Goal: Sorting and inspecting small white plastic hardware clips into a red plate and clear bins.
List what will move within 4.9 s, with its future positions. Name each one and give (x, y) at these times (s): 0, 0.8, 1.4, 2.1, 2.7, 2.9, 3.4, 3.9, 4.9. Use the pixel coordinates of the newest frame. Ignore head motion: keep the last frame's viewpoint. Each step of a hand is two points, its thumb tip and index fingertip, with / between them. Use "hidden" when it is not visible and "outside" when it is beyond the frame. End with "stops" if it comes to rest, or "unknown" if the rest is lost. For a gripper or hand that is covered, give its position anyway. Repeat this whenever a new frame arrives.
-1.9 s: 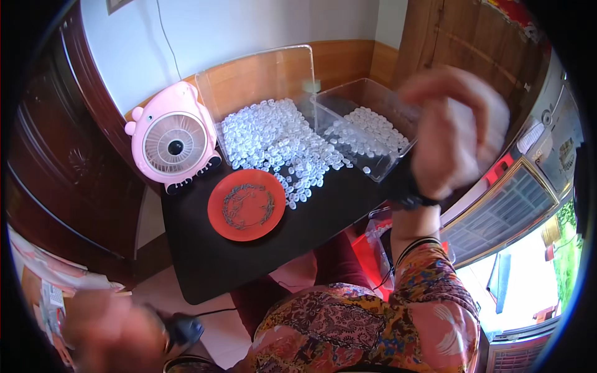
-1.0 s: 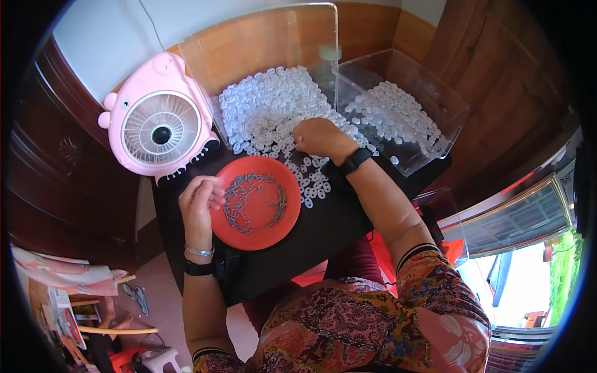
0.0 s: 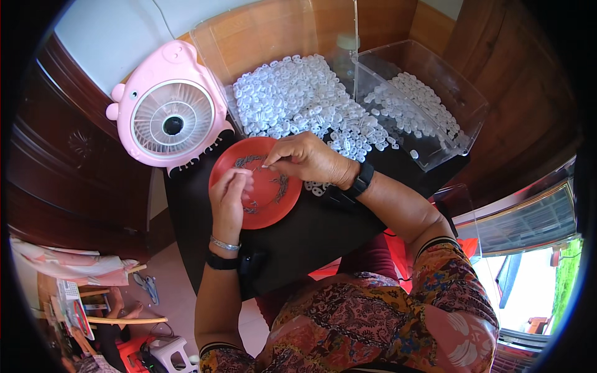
white plastic clip: (262, 167) (245, 179) (252, 182) (246, 180) (267, 186) (263, 186) (258, 184) (265, 189) (252, 185)
left hand: (241, 173)/(248, 173) (238, 177)/(246, 183) (245, 180)/(252, 185) (239, 178)/(247, 182) (259, 183)/(268, 184) (256, 184)/(266, 184) (251, 184)/(261, 186) (261, 188)/(264, 189) (244, 183)/(252, 186)
right hand: (275, 168)/(269, 164) (282, 179)/(281, 174) (279, 180)/(280, 174) (281, 180)/(281, 174) (266, 169)/(258, 163) (265, 175)/(255, 168) (266, 180)/(267, 177) (266, 172)/(271, 175) (262, 178)/(265, 181)

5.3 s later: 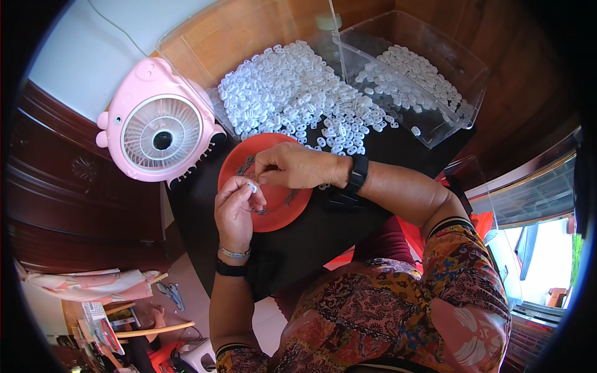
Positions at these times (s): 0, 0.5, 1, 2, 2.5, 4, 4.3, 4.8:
white plastic clip: (253, 186) (268, 190) (253, 185) (251, 182) (254, 183) (259, 185) (262, 187) (251, 183)
left hand: (245, 185)/(255, 188) (266, 191)/(265, 191) (247, 183)/(255, 186) (246, 183)/(253, 186) (252, 184)/(258, 189) (258, 186)/(260, 192) (261, 190)/(260, 194) (250, 182)/(254, 188)
right hand: (262, 179)/(265, 177) (263, 176)/(269, 176) (263, 184)/(262, 180) (264, 177)/(262, 172) (265, 180)/(264, 176) (269, 185)/(269, 179) (270, 186)/(268, 182) (279, 136)/(280, 132)

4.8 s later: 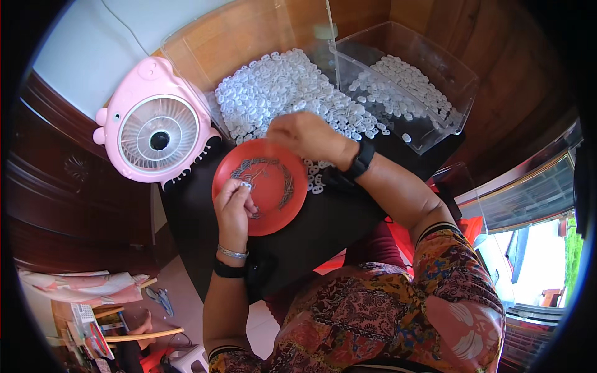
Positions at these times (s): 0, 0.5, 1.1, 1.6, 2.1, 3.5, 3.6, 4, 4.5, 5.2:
white plastic clip: (246, 186) (234, 183) (249, 186) (239, 186) (245, 187) (248, 186) stops
left hand: (245, 185)/(249, 190) (230, 184)/(236, 188) (243, 187)/(252, 188) (231, 187)/(242, 187) (236, 187)/(247, 187) (245, 188)/(249, 191) unknown
right hand: (276, 140)/(276, 136) (287, 138)/(286, 134) (256, 172)/(252, 172) (256, 174)/(250, 171) (257, 183)/(251, 177) (254, 174)/(251, 171) (255, 174)/(250, 171) (255, 184)/(251, 178) (256, 187)/(249, 181) (260, 194)/(248, 181)

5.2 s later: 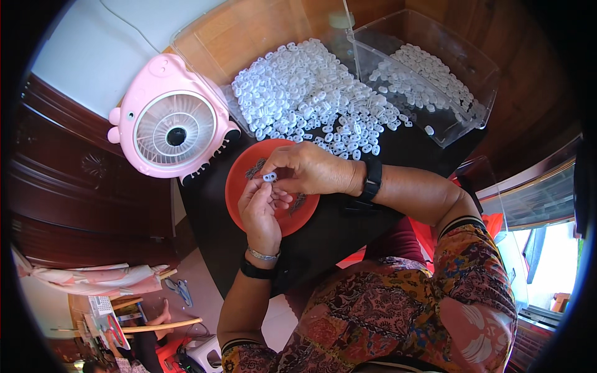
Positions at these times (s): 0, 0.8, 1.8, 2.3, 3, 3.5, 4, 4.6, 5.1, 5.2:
right hand: (279, 188)/(268, 176) (279, 195)/(264, 180) (276, 196)/(265, 184) (277, 194)/(268, 181) (275, 195)/(266, 177) (278, 197)/(271, 177) (279, 195)/(282, 180) (275, 191)/(271, 178) (342, 66)/(339, 54) (316, 103)/(313, 95)

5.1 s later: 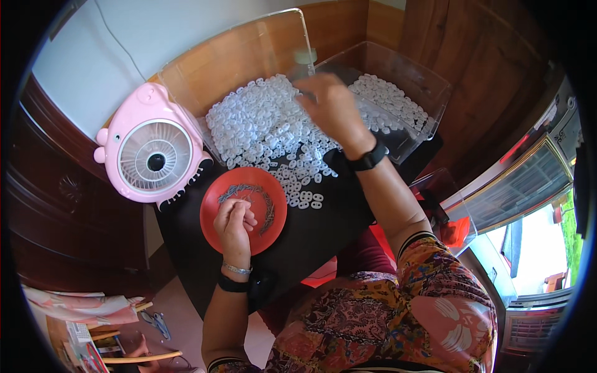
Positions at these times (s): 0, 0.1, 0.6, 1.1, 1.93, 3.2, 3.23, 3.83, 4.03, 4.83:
white plastic clip: hidden hidden hidden (249, 205) (231, 203) (246, 207) (246, 207) (248, 208) (248, 207) (242, 206)
left hand: (237, 202)/(247, 206) (238, 202)/(247, 207) (241, 203)/(248, 207) (246, 204)/(252, 210) (228, 205)/(233, 206) (243, 208)/(248, 213) stops
right hand: (302, 100)/(300, 89) (280, 134)/(278, 127) (274, 163)/(277, 159) (253, 201)/(256, 196) (263, 207)/(262, 204) (251, 202)/(254, 199) (251, 202)/(254, 199) (253, 205)/(257, 201) (251, 206)/(256, 203) (290, 156)/(295, 153)

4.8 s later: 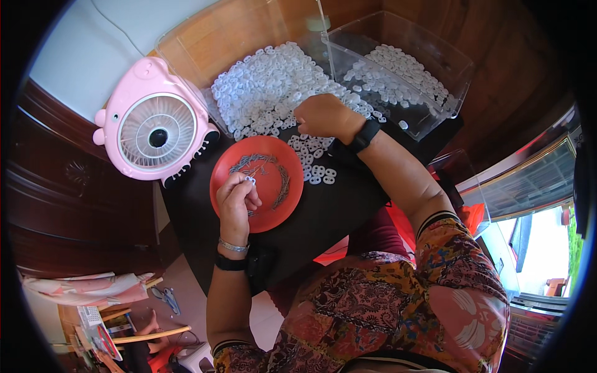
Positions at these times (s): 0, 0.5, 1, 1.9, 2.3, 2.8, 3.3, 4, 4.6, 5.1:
white plastic clip: hidden hidden (254, 159) (253, 176) (253, 175) (255, 173) (253, 171) (249, 160) (249, 165) (249, 165)
left hand: (246, 180)/(253, 189) (248, 178)/(253, 185) (253, 181)/(263, 181) (238, 181)/(249, 182) (240, 181)/(249, 184) (242, 181)/(251, 185) (246, 181)/(257, 184) (237, 180)/(245, 182) (245, 179)/(251, 185) (246, 179)/(251, 185)
right hand: (303, 126)/(308, 123) (302, 137)/(299, 134) (259, 157)/(248, 153) (260, 181)/(249, 177) (258, 175)/(254, 175) (259, 175)/(253, 173) (257, 177)/(251, 173) (255, 163)/(250, 159) (257, 169)/(250, 164) (258, 170)/(250, 165)

